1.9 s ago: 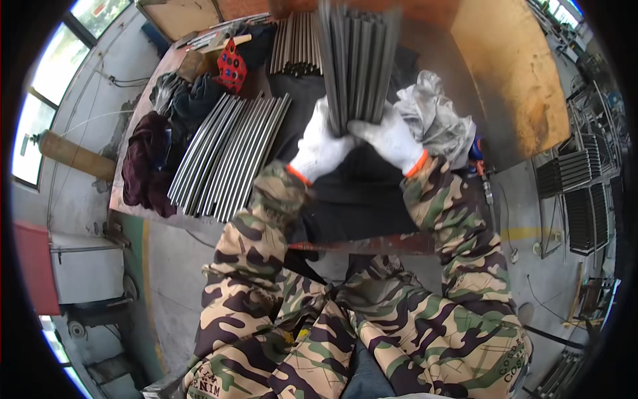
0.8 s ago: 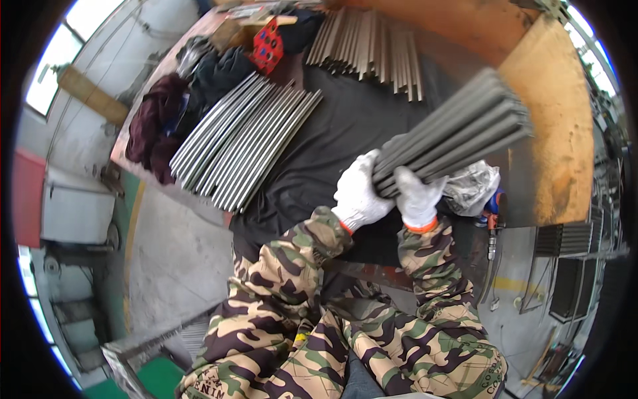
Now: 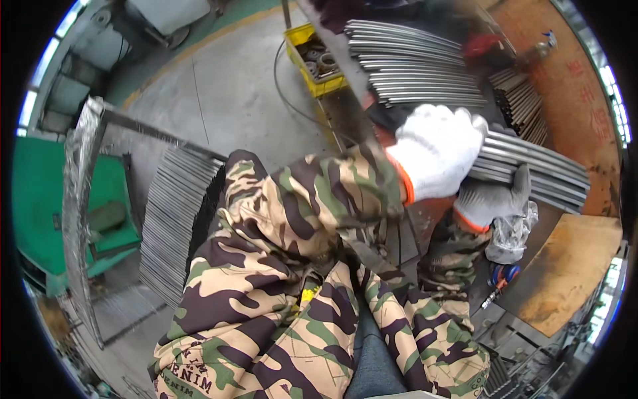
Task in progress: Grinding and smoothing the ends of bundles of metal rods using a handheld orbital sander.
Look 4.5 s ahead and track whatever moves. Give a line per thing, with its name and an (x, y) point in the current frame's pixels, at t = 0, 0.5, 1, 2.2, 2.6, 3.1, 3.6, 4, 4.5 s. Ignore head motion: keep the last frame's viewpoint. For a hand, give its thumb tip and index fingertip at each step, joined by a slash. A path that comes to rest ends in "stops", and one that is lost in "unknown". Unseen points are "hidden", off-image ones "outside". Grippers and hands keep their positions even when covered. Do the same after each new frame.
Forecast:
bundle of steel tubes: (513, 168) (455, 135) (351, 133) (234, 187) (196, 192) (185, 194) (188, 202) (192, 195) (193, 193)
left hand: (462, 157)/(467, 133) (419, 154)/(410, 140) (344, 186)/(327, 171) (256, 223)/(246, 223) (213, 218)/(208, 219) (198, 212)/(186, 216) (200, 234)/(197, 244) (197, 237)/(206, 239) (207, 237)/(212, 232)
right hand: (524, 170)/(512, 130) (468, 128)/(444, 111) (355, 135)/(341, 137) (235, 193)/(235, 201) (193, 195)/(196, 199) (180, 190)/(189, 193) (169, 165)/(172, 158) (168, 155)/(172, 155) (165, 162)/(171, 163)

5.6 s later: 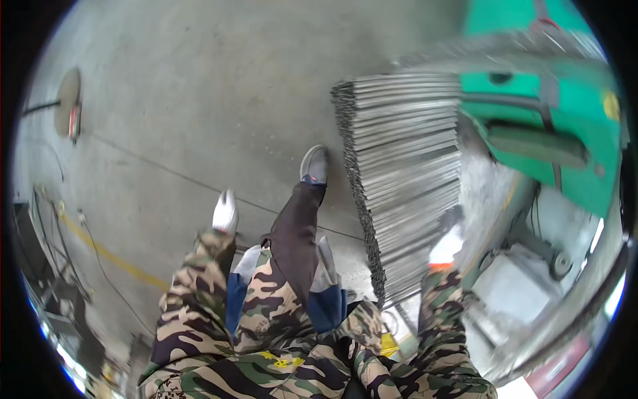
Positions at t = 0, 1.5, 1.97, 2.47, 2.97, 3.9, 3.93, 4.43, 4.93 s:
left hand: (231, 195)/(225, 190) (391, 362)/(391, 357) outside/(350, 394) (333, 398)/(343, 389) (324, 396)/(338, 387) (329, 388)/(328, 385) (327, 389)/(328, 385) (324, 396)/(322, 391) outside/(318, 391)
right hand: (456, 221)/(456, 223) outside/(311, 396) outside/(307, 387) outside/(317, 389) (315, 398)/(317, 398) outside outside outside/(323, 396) (312, 398)/(319, 395)

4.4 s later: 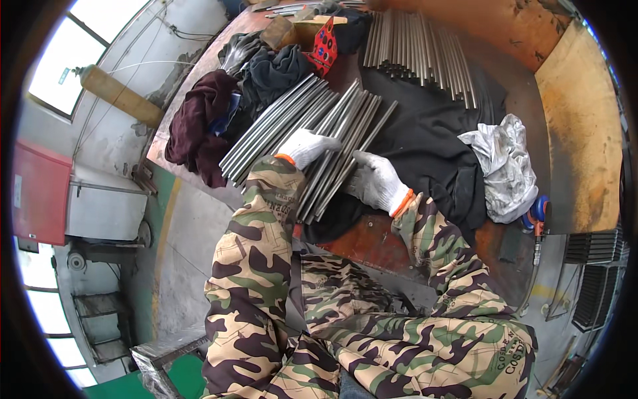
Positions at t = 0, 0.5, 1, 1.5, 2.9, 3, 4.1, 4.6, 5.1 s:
bundle of steel tubes: (341, 152) (346, 158) (362, 146) (350, 87) (428, 184) (404, 205) (204, 320) (204, 331) (201, 326)
left hand: (326, 149)/(327, 144) (349, 160)/(335, 148) (358, 171)/(341, 141) (361, 124)/(326, 58) (341, 194)/(309, 153) (317, 209)/(278, 168) (246, 311)/(239, 314) (227, 321)/(228, 324) (216, 312)/(207, 325)
right hand: (347, 151)/(329, 154) (351, 149)/(336, 151) (361, 147)/(341, 145) (335, 101)/(330, 85) (341, 224)/(341, 135) (328, 249)/(320, 148) (217, 299)/(218, 300) (210, 313)/(214, 314) (212, 306)/(208, 305)

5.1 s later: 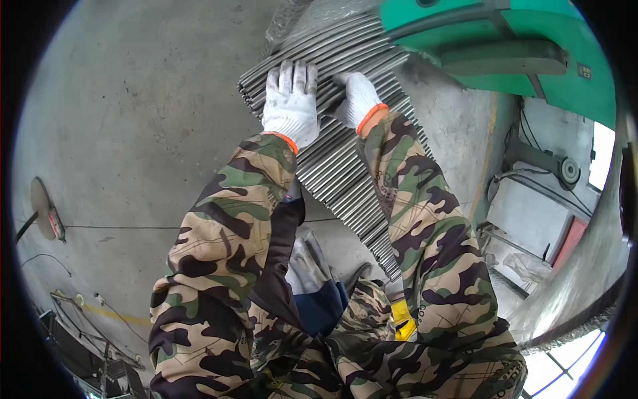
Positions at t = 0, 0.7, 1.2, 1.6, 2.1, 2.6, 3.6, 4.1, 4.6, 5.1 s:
bundle of steel tubes: (337, 85) (307, 109) hidden hidden hidden hidden hidden hidden hidden hidden
left hand: (318, 112)/(313, 64) (258, 117)/(210, 111) (247, 137)/(236, 121) (247, 157)/(228, 140) (191, 183)/(202, 190) (376, 325)/(380, 315) (406, 344)/(420, 334) (398, 342)/(408, 329) (394, 346)/(398, 333) (393, 345)/(391, 340)
right hand: (325, 98)/(330, 83) (356, 76)/(368, 77) (344, 190)/(351, 173) (383, 277)/(384, 266) (401, 313)/(397, 302) (394, 338)/(394, 334) (383, 360)/(382, 346) (385, 356)/(389, 348) (389, 362)/(395, 356) (385, 355)/(386, 348)

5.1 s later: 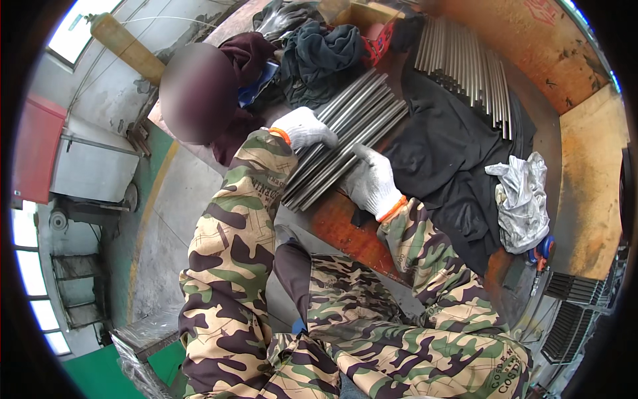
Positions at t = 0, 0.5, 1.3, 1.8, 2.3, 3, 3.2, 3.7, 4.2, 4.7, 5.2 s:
bundle of steel tubes: (341, 140) (355, 144) (350, 146) (355, 150) (379, 131) (375, 87) (385, 89) (439, 102) (413, 99) (229, 119) (172, 289)
left hand: (329, 146)/(330, 137) (342, 151)/(344, 147) (347, 155)/(341, 146) (346, 168)/(341, 155) (362, 172)/(351, 127) (381, 161)/(349, 107) (386, 169)/(353, 113) (398, 170)/(367, 118) (391, 151)/(365, 101) (232, 225)/(186, 208) (222, 310)/(209, 319)
right hand: (357, 146)/(347, 145) (371, 148)/(361, 146) (360, 147)/(345, 142) (350, 152)/(333, 149) (361, 145)/(350, 141) (341, 156)/(359, 112) (346, 158)/(365, 110) (377, 156)/(406, 121) (420, 131)/(384, 120) (221, 144)/(207, 152) (185, 293)/(188, 294)

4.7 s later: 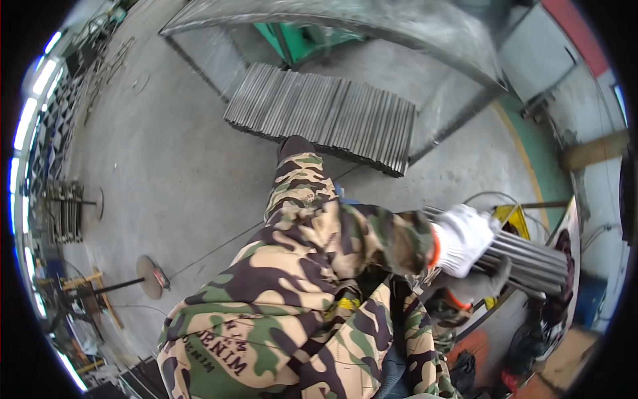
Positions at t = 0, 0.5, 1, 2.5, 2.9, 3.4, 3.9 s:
bundle of steel tubes: (503, 254) (415, 137) (344, 97) (337, 107) (339, 107) (329, 104) (327, 101)
left hand: (460, 237)/(476, 208) (390, 173)/(382, 153) (339, 120)/(330, 118) (315, 123)/(313, 143) (314, 128)/(310, 140) (307, 121)/(301, 139) (297, 117)/(289, 133)
right hand: (495, 240)/(493, 222) (409, 146)/(404, 143) (345, 99)/(342, 102) (353, 72)/(362, 66) (352, 65)/(356, 65) (341, 68)/(348, 59) (332, 67)/(337, 60)

